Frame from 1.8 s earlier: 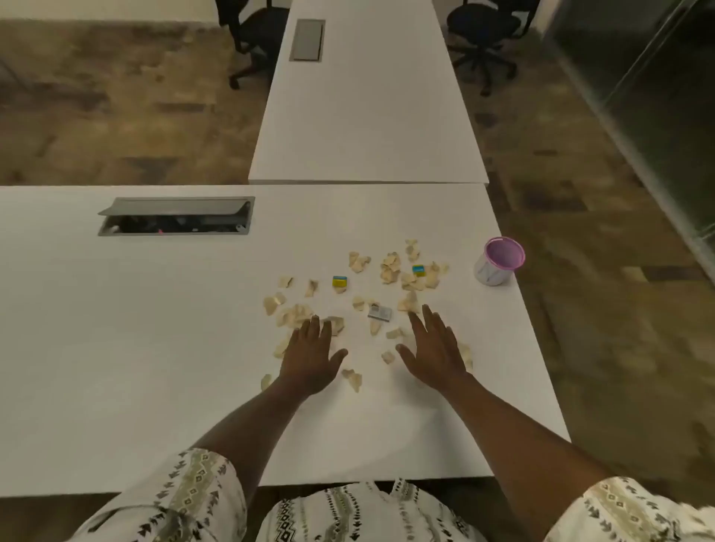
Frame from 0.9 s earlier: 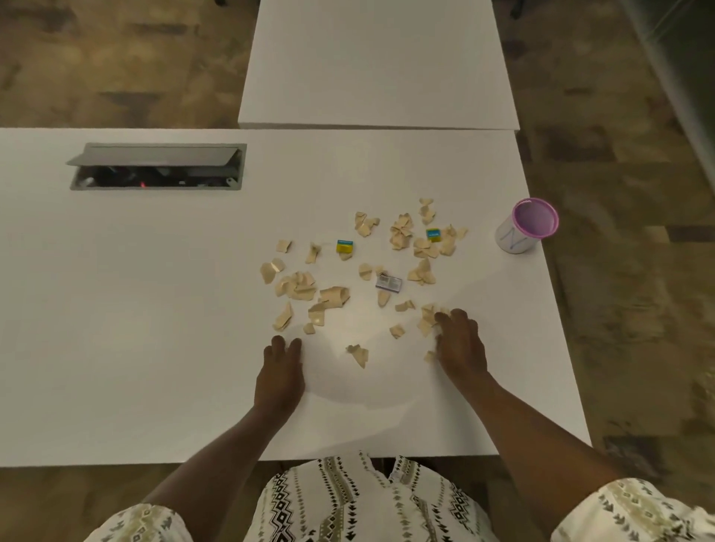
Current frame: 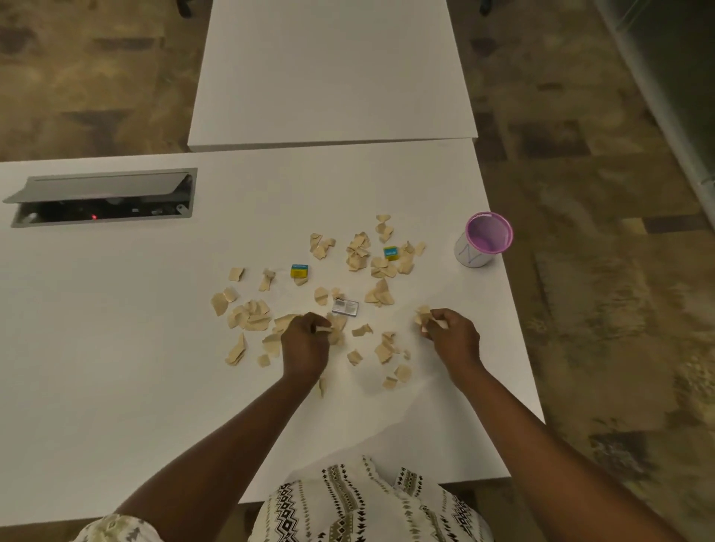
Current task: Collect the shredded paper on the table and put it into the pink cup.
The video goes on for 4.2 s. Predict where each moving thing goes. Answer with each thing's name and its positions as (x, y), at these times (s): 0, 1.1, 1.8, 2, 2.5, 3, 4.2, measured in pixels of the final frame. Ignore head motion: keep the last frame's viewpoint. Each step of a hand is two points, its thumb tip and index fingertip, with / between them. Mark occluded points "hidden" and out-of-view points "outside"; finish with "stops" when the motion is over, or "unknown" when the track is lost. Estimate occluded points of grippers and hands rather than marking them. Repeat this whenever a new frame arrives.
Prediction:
bunch of beige paper scraps: (427, 318) (501, 237) (480, 239) stops
bunch of beige paper scraps: (389, 352) (389, 352) (389, 352) (389, 352) (389, 352) (361, 352) (395, 340)
beige paper scrap: (321, 386) (321, 386) (321, 386) (321, 386) (321, 386) (327, 384) (338, 369)
left hand: (320, 338)/(330, 328) (481, 221)/(481, 219) (381, 311)/(376, 309) (314, 363)/(296, 343) (310, 399)/(260, 380) (299, 414)/(329, 373) (320, 382)/(329, 365)
right hand: (427, 318)/(426, 317) (513, 224)/(505, 226) (420, 344)/(431, 337) (402, 369)/(417, 353) (384, 353)/(393, 330) (373, 382)/(342, 350) (390, 345)/(388, 345)

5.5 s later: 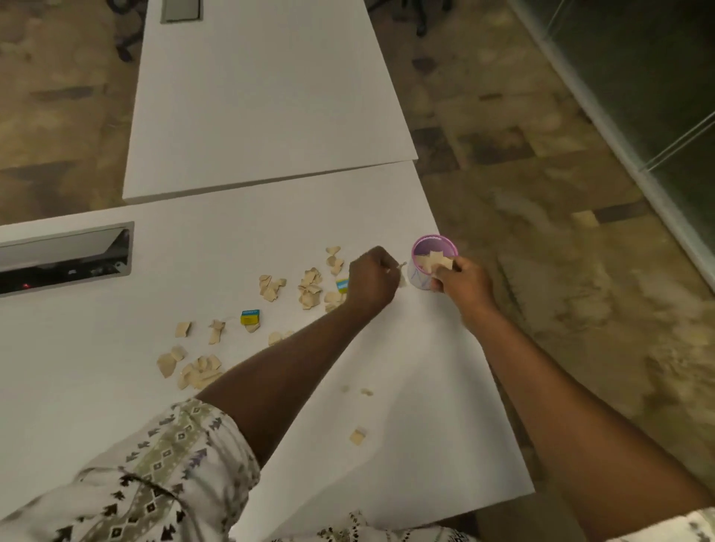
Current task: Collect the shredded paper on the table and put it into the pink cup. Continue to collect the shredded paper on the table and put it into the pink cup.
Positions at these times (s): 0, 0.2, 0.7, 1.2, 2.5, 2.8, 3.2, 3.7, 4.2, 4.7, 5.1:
bunch of beige paper scraps: (438, 263) (445, 250) (440, 266) (427, 264) (427, 264) (427, 264) (427, 264) (427, 264) hidden hidden hidden
beige paper scrap: (400, 274) (427, 259) hidden hidden hidden hidden hidden hidden hidden hidden hidden
small beige paper scraps: (357, 436) (357, 436) (357, 436) (357, 436) hidden hidden hidden (369, 380) (442, 272) (439, 263) hidden
left hand: (388, 270)/(392, 273) (409, 239)/(415, 242) (420, 241)/(428, 247) (352, 354)/(359, 350) (258, 450)/(264, 435) (238, 471)/(244, 446) (252, 470)/(255, 463) (292, 413)/(303, 412) (409, 267)/(416, 271) (410, 259)/(421, 253) (364, 319)/(368, 323)
right hand: (436, 270)/(435, 267) (446, 255)/(441, 249) (449, 243)/(443, 246) (389, 377)/(388, 361) (347, 424)/(335, 424) (331, 426)/(320, 427) (336, 422)/(324, 424) (377, 383)/(366, 377) (446, 270)/(446, 266) (454, 242)/(448, 241) (383, 286)/(380, 287)

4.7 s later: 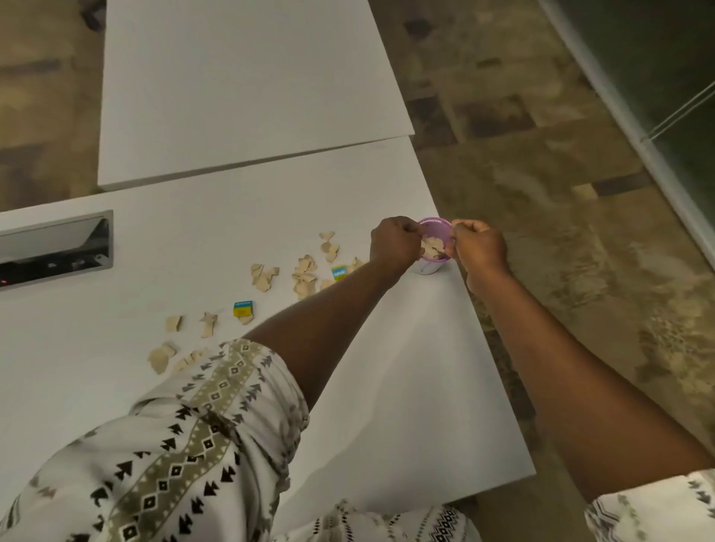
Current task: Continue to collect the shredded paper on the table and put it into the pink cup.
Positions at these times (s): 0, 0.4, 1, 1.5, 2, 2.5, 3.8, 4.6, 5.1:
bunch of beige paper scraps: (190, 360) (190, 360) (190, 360) (200, 365) (219, 397) (237, 385) (438, 236) hidden hidden
bunch of beige paper scraps: (239, 371) (239, 371) (239, 371) (227, 379) (257, 373) (288, 366) (447, 242) (431, 247) (431, 247)
left hand: (409, 246)/(421, 239) (362, 310)/(366, 315) (219, 425)/(195, 387) (183, 405)/(208, 359) (208, 409)/(206, 410) (232, 385)/(232, 383) (425, 230)/(431, 231) (342, 351)/(344, 353) (239, 454)/(185, 441)
right hand: (456, 226)/(450, 225) (382, 276)/(378, 277) (259, 379)/(250, 349) (235, 396)/(206, 380) (261, 396)/(254, 394) (293, 365)/(286, 357) (453, 226)/(444, 227) (371, 317)/(367, 317) (304, 380)/(314, 360)

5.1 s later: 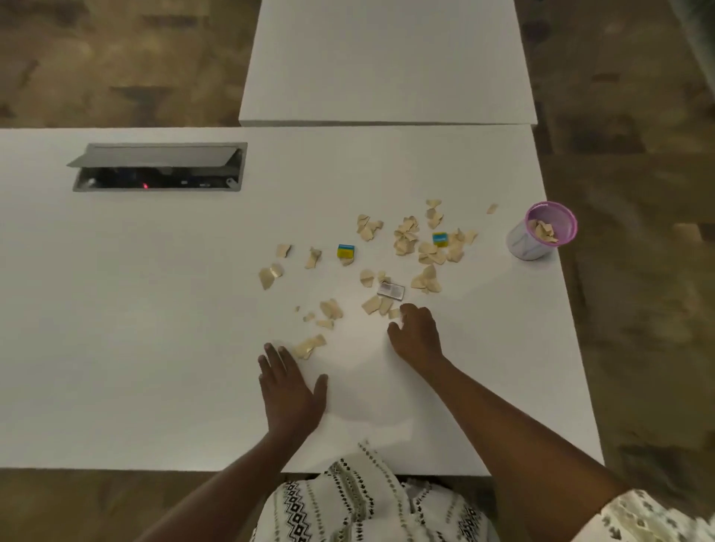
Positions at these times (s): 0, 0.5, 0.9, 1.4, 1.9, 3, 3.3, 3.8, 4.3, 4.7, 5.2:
bunch of beige paper scraps: (327, 316) (328, 320) (327, 304) (344, 312) (383, 307) (552, 226) (548, 225) stops
beige paper scraps: (270, 275) (270, 275) (270, 271) (297, 288) (326, 306) (562, 214) hidden hidden hidden hidden hidden
bunch of beige paper scraps: hidden hidden hidden hidden hidden hidden hidden (369, 287) (369, 287) (364, 294) (379, 304)
beige paper scraps: hidden hidden hidden hidden (299, 253) (299, 253) (299, 253) (299, 253) (299, 253) (299, 253) (316, 258)
left hand: (323, 373)/(279, 349) (298, 325)/(282, 295) (278, 299)/(275, 262) (291, 312)/(292, 308) (321, 307)/(326, 306) (582, 165)/(578, 206) (576, 163)/(575, 205) (419, 300)/(407, 295) (348, 333)/(304, 308) (338, 297)/(317, 261) (322, 280)/(327, 250)
right hand: (394, 324)/(402, 311) (328, 330)/(333, 290) (323, 338)/(288, 315) (342, 328)/(336, 329) (389, 304)/(377, 299) (572, 213)/(563, 211) (571, 208)/(566, 210) (457, 284)/(454, 282) (399, 324)/(410, 307) (361, 307)/(363, 283) (355, 306)/(345, 279)

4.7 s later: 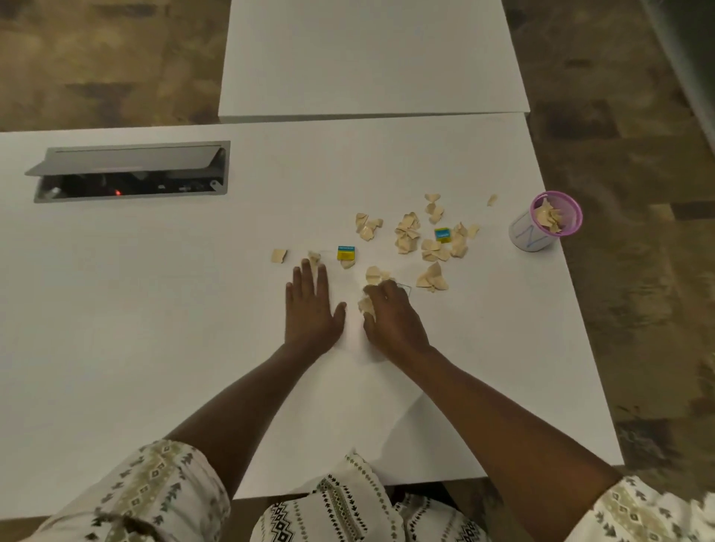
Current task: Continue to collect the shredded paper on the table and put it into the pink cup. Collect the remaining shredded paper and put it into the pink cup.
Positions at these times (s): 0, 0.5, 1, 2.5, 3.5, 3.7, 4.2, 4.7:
bunch of beige paper scraps: (370, 297) (385, 307) (400, 317) (567, 222) (552, 213) (552, 208) (533, 212) (549, 220)
beige paper scraps: (297, 257) (315, 263) (328, 302) (540, 229) hidden hidden hidden hidden
left hand: (343, 303)/(318, 266) (324, 285)/(327, 253) (321, 326)/(331, 298) (528, 235)/(536, 235) (536, 211)/(552, 194) (502, 241)/(511, 223) (449, 289)/(449, 271) (433, 295)/(433, 279)
right hand: (369, 313)/(369, 287) (362, 311)/(349, 283) (396, 351)/(372, 326) (577, 225)/(584, 216) (557, 220)/(552, 201) (530, 234)/(538, 217) (523, 225)/(538, 222) (472, 214)/(481, 191)

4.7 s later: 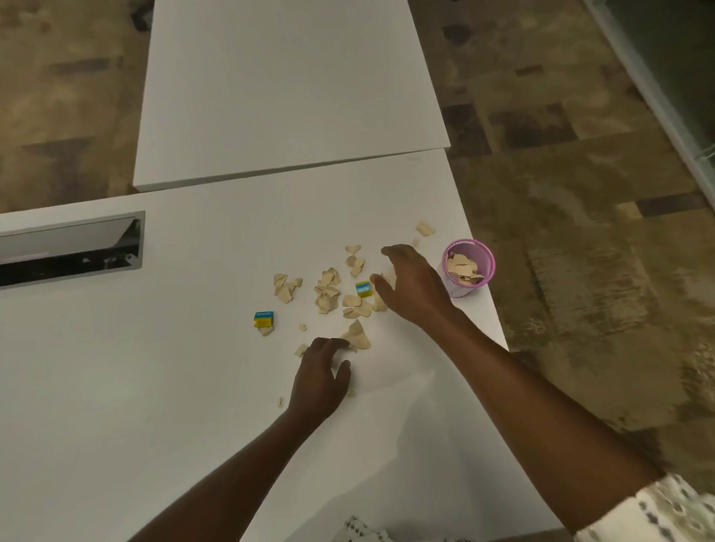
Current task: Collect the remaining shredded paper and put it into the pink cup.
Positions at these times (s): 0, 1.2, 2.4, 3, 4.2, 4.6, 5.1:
bunch of beige paper scraps: (364, 305) (353, 331) (359, 350) (442, 297) (463, 265) stops
left hand: (347, 362)/(349, 344) (316, 424)/(266, 390) (287, 415)/(290, 420) (367, 323)/(376, 326) (438, 269)/(449, 261) (335, 400)/(330, 374) (319, 428)/(286, 385)
right hand: (375, 277)/(385, 249) (346, 379)/(351, 329) (372, 350)/(365, 348) (438, 289)/(440, 285) (474, 278)/(467, 272) (395, 377)/(396, 366) (349, 380)/(349, 351)

